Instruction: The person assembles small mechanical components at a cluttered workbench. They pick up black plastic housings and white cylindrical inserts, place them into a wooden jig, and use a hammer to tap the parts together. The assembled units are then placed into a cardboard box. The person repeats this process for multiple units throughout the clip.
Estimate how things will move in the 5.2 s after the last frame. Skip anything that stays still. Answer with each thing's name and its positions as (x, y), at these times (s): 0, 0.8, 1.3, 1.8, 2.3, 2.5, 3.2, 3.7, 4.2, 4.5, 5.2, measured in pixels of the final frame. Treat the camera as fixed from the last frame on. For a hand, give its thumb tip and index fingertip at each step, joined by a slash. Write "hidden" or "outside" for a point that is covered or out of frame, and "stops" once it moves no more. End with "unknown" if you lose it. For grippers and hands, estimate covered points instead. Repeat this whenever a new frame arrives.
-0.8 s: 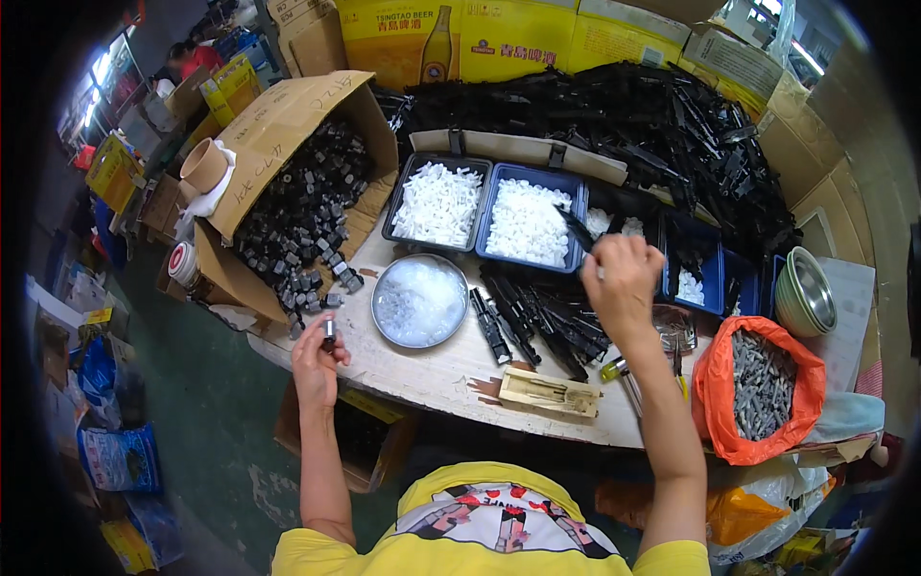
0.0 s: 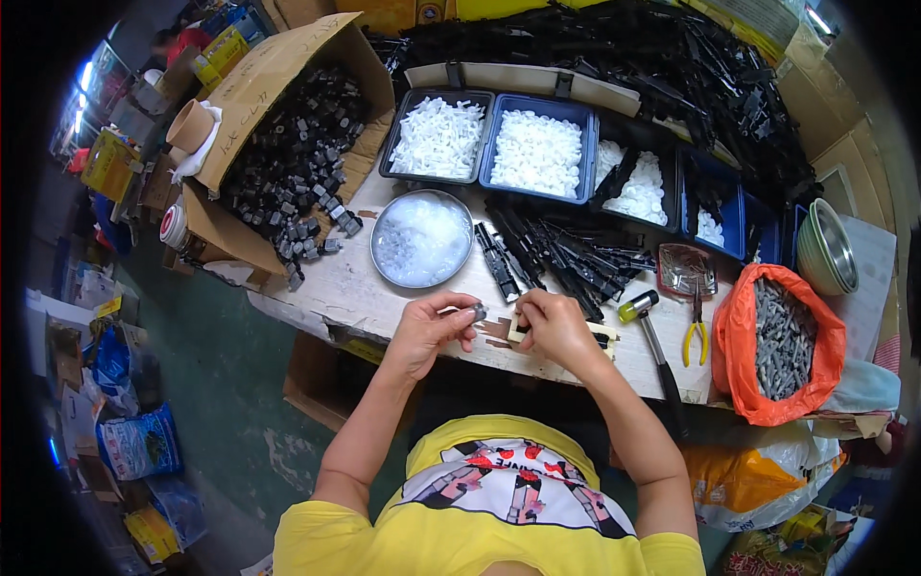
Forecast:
long black plastic housing: (524, 321) (561, 331) (574, 334) stops
small gray and black block: (478, 312) (531, 327) stops
white cylindrical insert: hidden hidden hidden hidden (545, 204) (563, 274) (564, 307) (564, 312) (543, 328) (540, 328) hidden
left hand: (470, 315)/(476, 305) (532, 320)/(526, 321) (550, 224)/(539, 217) (535, 178)/(528, 170) (544, 199)/(546, 198) (559, 278)/(565, 266) (565, 309)/(569, 289) (561, 319)/(566, 303) (533, 325)/(540, 309) (535, 330)/(543, 312) (607, 268)/(603, 256)
right hand: (522, 309)/(517, 315) (577, 308)/(567, 307) (661, 264)/(660, 260) (670, 263)/(672, 255) (662, 266)/(659, 266) (615, 278)/(610, 281) (574, 306)/(573, 300) (570, 314)/(574, 308) (557, 330)/(558, 326) (556, 333)/(551, 324) (683, 294)/(684, 289)

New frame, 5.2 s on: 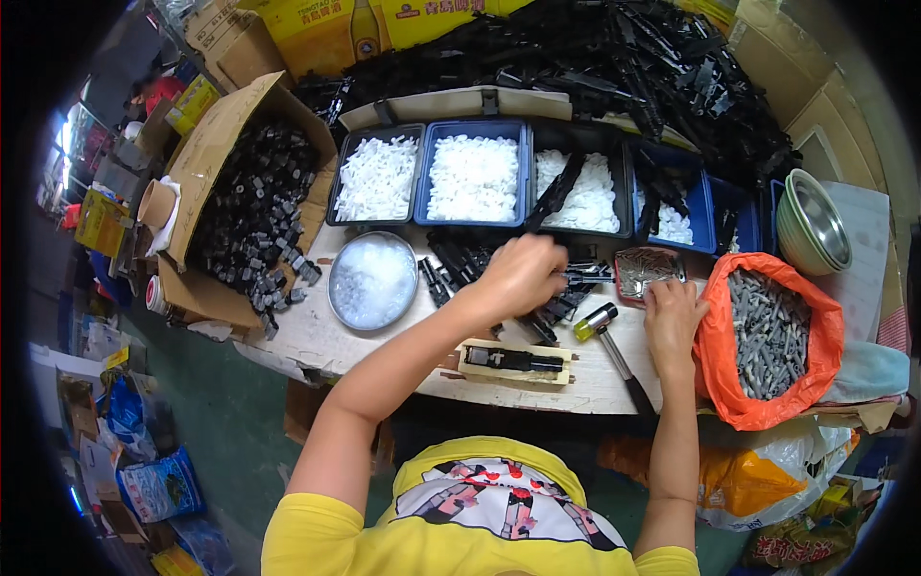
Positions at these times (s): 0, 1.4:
left hand: (558, 285)/(553, 273) (535, 348)/(538, 339)
right hand: (651, 297)/(652, 292) (554, 323)/(553, 326)

